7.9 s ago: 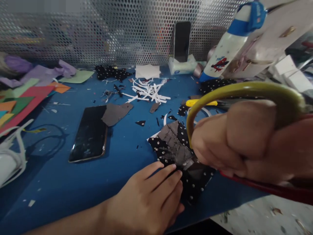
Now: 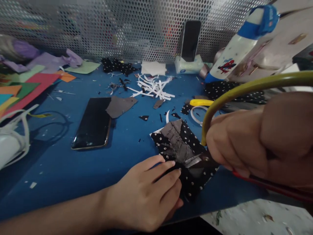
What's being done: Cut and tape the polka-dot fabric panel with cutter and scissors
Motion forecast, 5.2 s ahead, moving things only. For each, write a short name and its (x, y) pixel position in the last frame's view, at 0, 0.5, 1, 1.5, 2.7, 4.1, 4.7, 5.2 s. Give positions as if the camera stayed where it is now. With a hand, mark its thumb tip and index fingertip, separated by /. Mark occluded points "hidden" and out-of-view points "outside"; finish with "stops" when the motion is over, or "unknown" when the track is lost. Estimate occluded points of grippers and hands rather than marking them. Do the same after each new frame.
scissors with red and yellow handles: (223, 155) (222, 157) (222, 158) (221, 157) (219, 153) (206, 145) (210, 144) (213, 145)
left hand: (181, 198)/(184, 184) (181, 197)/(183, 183) (180, 193)/(183, 180) (181, 194)/(183, 182) (179, 183)/(188, 172) (197, 165)/(201, 161) (201, 166)/(197, 166) (191, 169)/(188, 160)

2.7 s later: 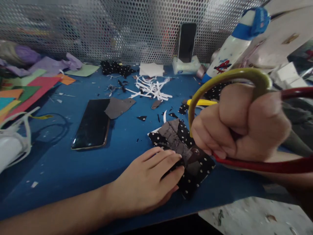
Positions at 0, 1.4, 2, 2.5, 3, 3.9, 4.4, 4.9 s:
scissors with red and yellow handles: (208, 147) (200, 141) (205, 141) (208, 142) (214, 133) (214, 136) (219, 150) (216, 145)
left hand: (176, 181)/(185, 170) (193, 163)/(198, 159) (197, 163)/(194, 163) (187, 167)/(185, 158) (168, 188)/(173, 174) unknown

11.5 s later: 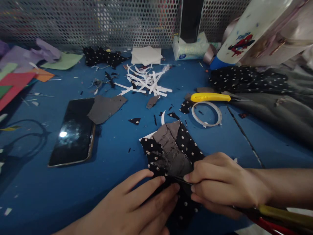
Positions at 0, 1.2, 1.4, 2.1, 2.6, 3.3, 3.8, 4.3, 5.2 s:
scissors with red and yellow handles: (253, 214) (256, 217) (254, 216) (260, 216) (266, 216) (265, 215) (258, 210) (263, 212) (258, 210)
left hand: (172, 228)/(179, 204) (170, 225)/(177, 202) (170, 223)/(178, 199) (166, 221)/(176, 200) (142, 188)/(157, 186) (154, 208)/(163, 199) (156, 223)/(165, 222) (154, 214)/(174, 197) (154, 162)/(153, 163)
right hand: (197, 192)/(202, 196) (197, 194)/(210, 205) (197, 190)/(206, 200) (198, 195)/(212, 202) (203, 200)/(208, 203) (203, 197)/(209, 201) (201, 194)/(207, 199) (204, 198)/(206, 201) (203, 197)/(206, 201)

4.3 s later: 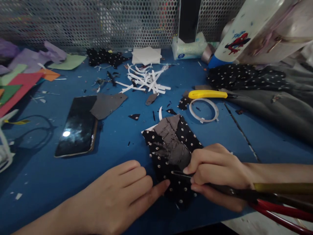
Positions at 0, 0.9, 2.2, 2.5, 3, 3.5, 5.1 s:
left hand: (150, 199)/(169, 186) (152, 154)/(150, 155) (150, 148)/(151, 153) (153, 161)/(153, 169) (152, 152)/(151, 160) (150, 152)/(152, 153) (158, 199)/(168, 175)

